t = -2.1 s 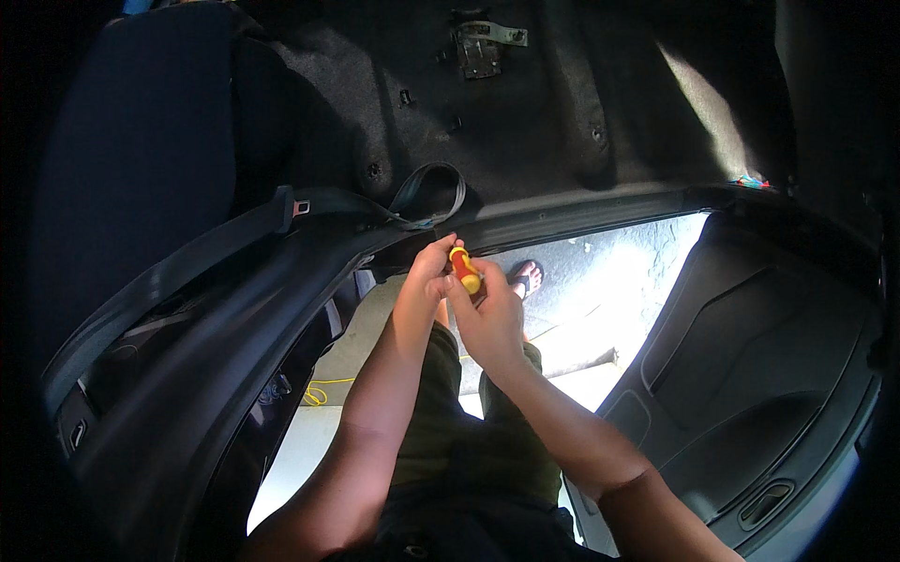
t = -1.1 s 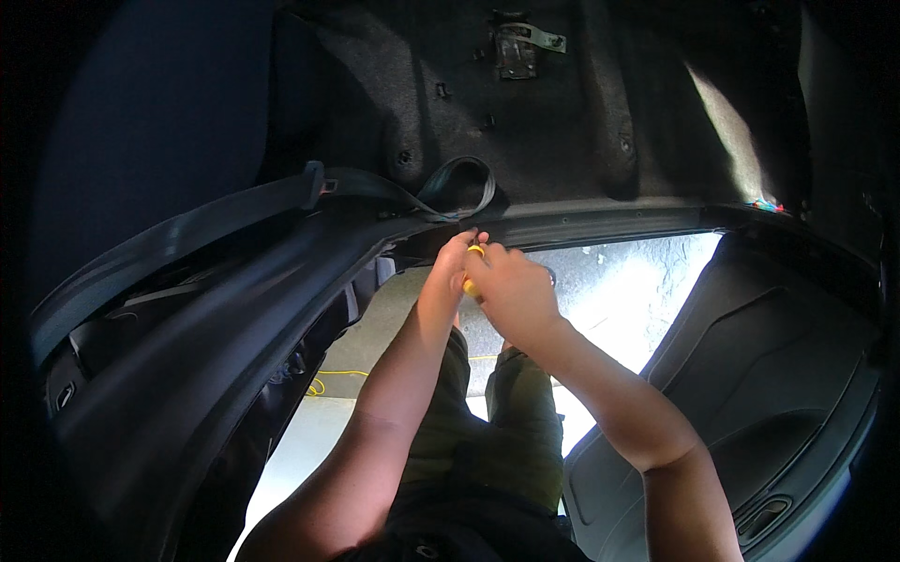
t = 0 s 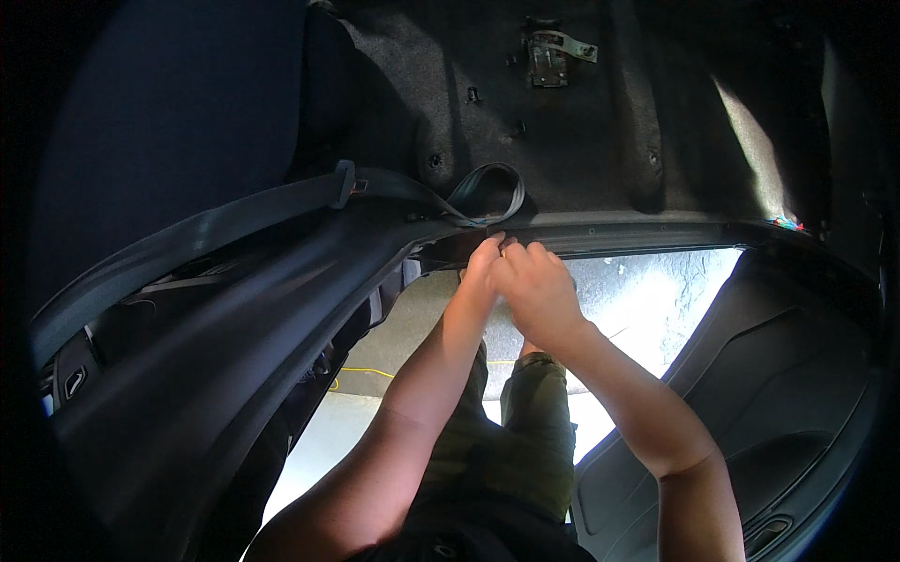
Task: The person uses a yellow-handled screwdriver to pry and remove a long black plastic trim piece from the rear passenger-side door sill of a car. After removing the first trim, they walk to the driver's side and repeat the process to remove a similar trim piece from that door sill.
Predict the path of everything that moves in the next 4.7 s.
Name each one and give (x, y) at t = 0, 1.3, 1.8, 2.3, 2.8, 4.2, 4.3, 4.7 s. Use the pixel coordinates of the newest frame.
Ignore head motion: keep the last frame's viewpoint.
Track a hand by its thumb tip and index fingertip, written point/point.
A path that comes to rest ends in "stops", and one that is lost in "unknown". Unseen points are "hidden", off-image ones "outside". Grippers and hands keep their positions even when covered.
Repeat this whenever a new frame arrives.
yellow and red screwdriver: (502, 254) (504, 256) (509, 257) (518, 266) (527, 276) (634, 363) (636, 361) (652, 373)
long black plastic sill trim: (605, 230) (605, 230) (605, 230) (605, 230) (605, 230) (641, 212) (638, 213) (635, 223)
left hand: (499, 230)/(512, 234) (498, 233)/(501, 239) (495, 228)/(498, 235) (489, 232)/(494, 239) (504, 240)/(506, 247) (563, 218)/(539, 200) (570, 216)/(543, 204) (569, 266)/(538, 274)
right hand: (501, 282)/(502, 262) (519, 283)/(526, 266) (517, 283)/(528, 266) (510, 301)/(508, 280) (550, 312)/(548, 307) (636, 369)/(649, 361) (638, 368)/(652, 360) (650, 376)/(664, 366)

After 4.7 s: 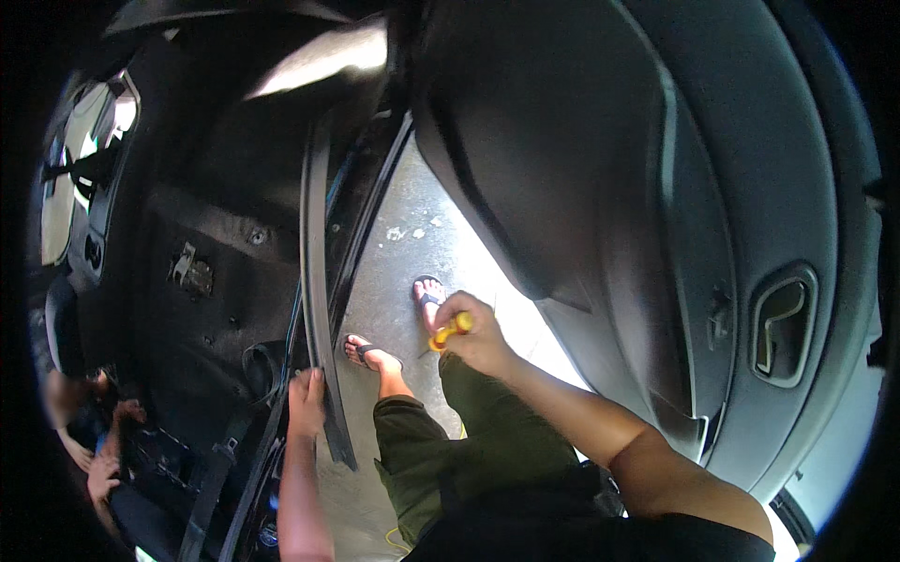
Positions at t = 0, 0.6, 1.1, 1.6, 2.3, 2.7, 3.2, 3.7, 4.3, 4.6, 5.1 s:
yellow and red screwdriver: (440, 340) (451, 394) (496, 418) (559, 492) (493, 515) (419, 534) outside outside outside outside outside
long black plastic sill trim: (318, 281) (406, 343) (511, 318) (561, 399) (428, 439) (334, 487) (331, 542) outside outside outside outside
left hand: (316, 369)/(320, 387) (374, 455)/(358, 453) (373, 521)/(375, 510) outside outside outside outside outside outside outside outside
right hand: (446, 340)/(441, 323) (399, 376)/(390, 350) (472, 384)/(486, 383) (518, 496)/(521, 487) (445, 523)/(435, 521) (396, 541)/(393, 538) outside outside outside outside outside

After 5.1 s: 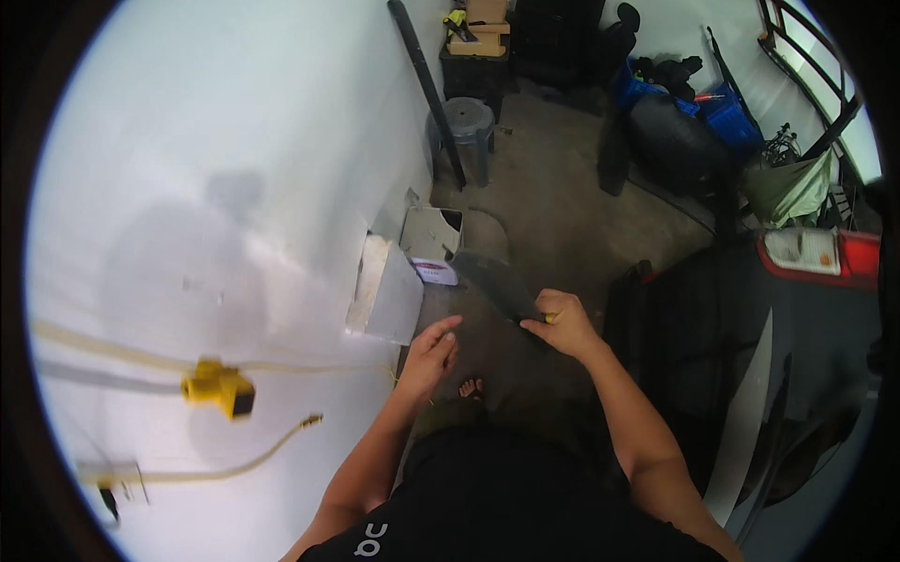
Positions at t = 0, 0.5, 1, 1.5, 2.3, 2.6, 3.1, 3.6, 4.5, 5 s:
yellow and red screwdriver: (550, 319) (537, 181) (601, 180) (655, 181) (702, 227) (718, 200) (771, 242) (815, 255) (841, 310) (825, 367)
long black plastic sill trim: (495, 285) (485, 195) (450, 177) (423, 192) (420, 187) (420, 187) hidden hidden hidden hidden
small dark screws: hidden hidden hidden hidden hidden (559, 163) (686, 130) (799, 173) (845, 234) hidden
left hand: (452, 334)/(464, 327) (507, 173)/(499, 175) (444, 162)/(435, 178) (421, 181)/(413, 196) (431, 185)/(433, 189) (562, 159)/(565, 162) (688, 131)/(690, 136) (800, 174)/(803, 179) (846, 237)/(847, 238) (866, 273)/(866, 278)
right hand: (526, 325)/(533, 312) (527, 189)/(523, 183) (614, 210)/(616, 211) (626, 184)/(628, 184) (681, 215)/(679, 213) (716, 201)/(715, 198) (775, 240)/(776, 250) (816, 250)/(811, 255) (840, 302)/(839, 303) (826, 358)/(825, 359)

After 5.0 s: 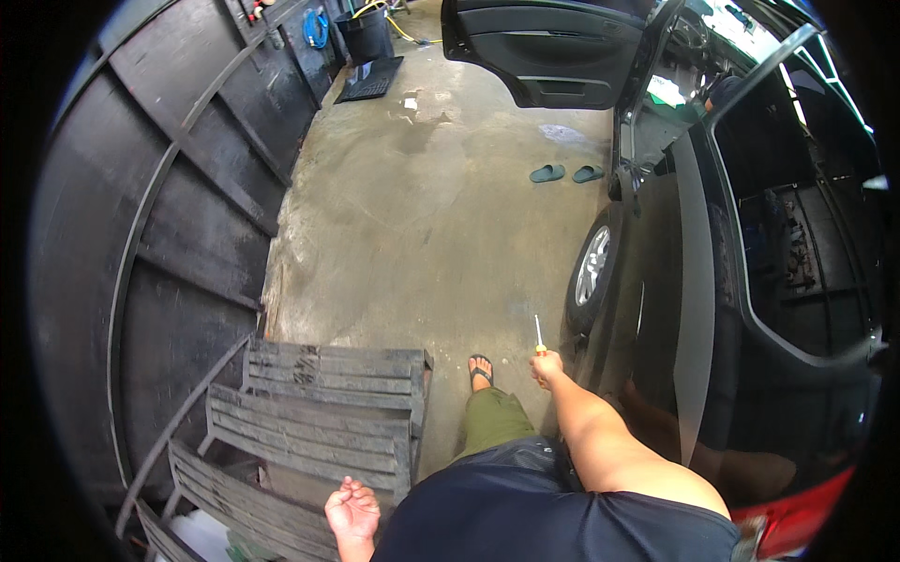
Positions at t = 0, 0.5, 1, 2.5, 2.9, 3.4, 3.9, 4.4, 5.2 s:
yellow and red screwdriver: (540, 347) (543, 259) (587, 217) (537, 136) (436, 108) (409, 91) (465, 44) (509, 90) (610, 74)
left hand: (345, 489)/(346, 476) (373, 327)/(376, 327) (450, 162)/(453, 166) (435, 145)/(439, 141) (326, 151)/(324, 148) (333, 148)/(335, 148) (326, 87)/(327, 89) (418, 51)/(418, 54) (545, 56)/(543, 58)
right hand: (529, 362)/(533, 362) (538, 273)/(550, 275) (575, 223)/(580, 226) (537, 139)/(541, 143) (441, 111)/(440, 111) (410, 88)/(415, 90) (467, 42)/(474, 42) (513, 88)/(511, 90) (609, 73)/(611, 77)

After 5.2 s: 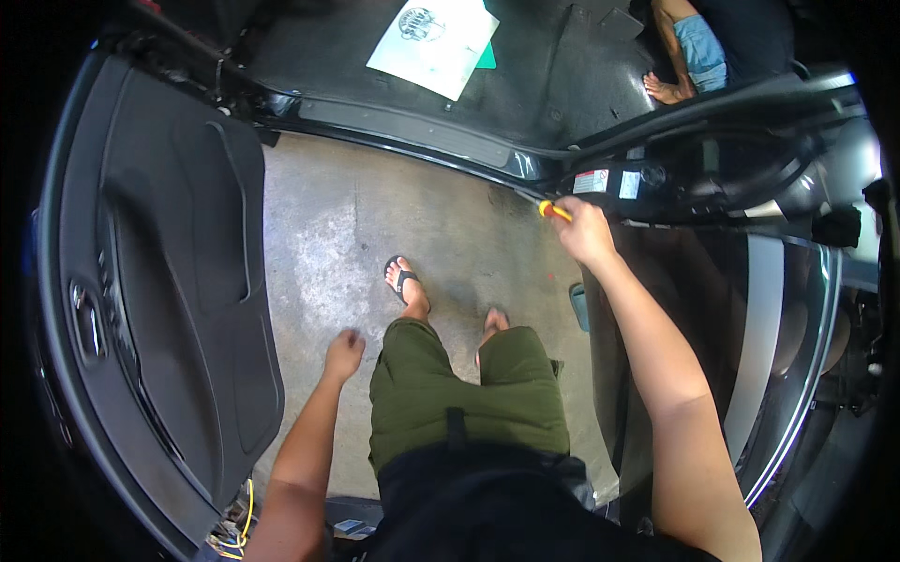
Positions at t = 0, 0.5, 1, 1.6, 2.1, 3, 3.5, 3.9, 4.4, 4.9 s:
yellow and red screwdriver: (546, 208) (524, 157) (521, 156) (519, 157) (517, 156) (512, 148) (517, 150) (521, 152) (514, 148) (508, 145)
left hand: (361, 340)/(357, 338) (420, 329)/(416, 327) (448, 220)/(443, 209) (473, 169)/(485, 147) (475, 170)/(488, 147) (474, 173)/(492, 146) (476, 173)/(493, 147) (478, 170)/(494, 146) (506, 152)/(518, 159) (500, 161)/(526, 167)
right hand: (557, 219)/(558, 209) (531, 161)/(532, 159) (529, 160)/(531, 158) (528, 163)/(530, 161) (530, 167)/(527, 161) (513, 145)/(513, 151) (525, 166)/(523, 167) (525, 147)/(528, 149) (516, 169)/(515, 163) (524, 155)/(518, 148)

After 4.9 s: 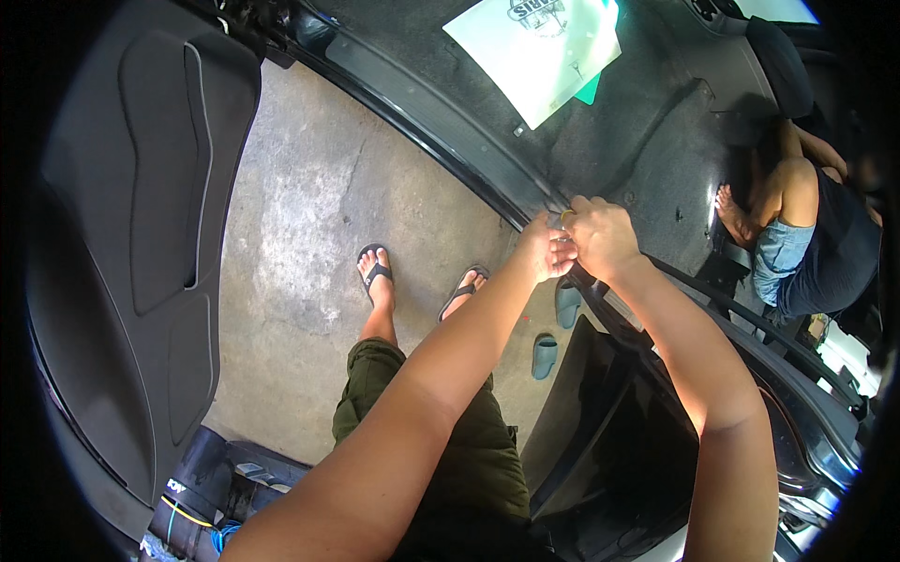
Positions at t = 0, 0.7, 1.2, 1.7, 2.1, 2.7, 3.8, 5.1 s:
yellow and red screwdriver: (567, 218) (576, 221) (575, 228) (571, 223) (573, 223) (577, 222) (521, 170) (508, 159)
left hand: (542, 214)/(565, 233) (540, 222)/(544, 232) (544, 226)/(544, 227) (543, 220)/(546, 207) (542, 215)/(545, 208) (542, 218)/(546, 212) (428, 225)/(431, 216) (433, 270)/(439, 263)
right hand: (579, 239)/(576, 228) (589, 229)/(591, 213) (590, 224)/(602, 222) (586, 232)/(591, 221) (586, 233)/(592, 223) (583, 225)/(590, 215) (532, 185)/(534, 172) (510, 156)/(505, 160)

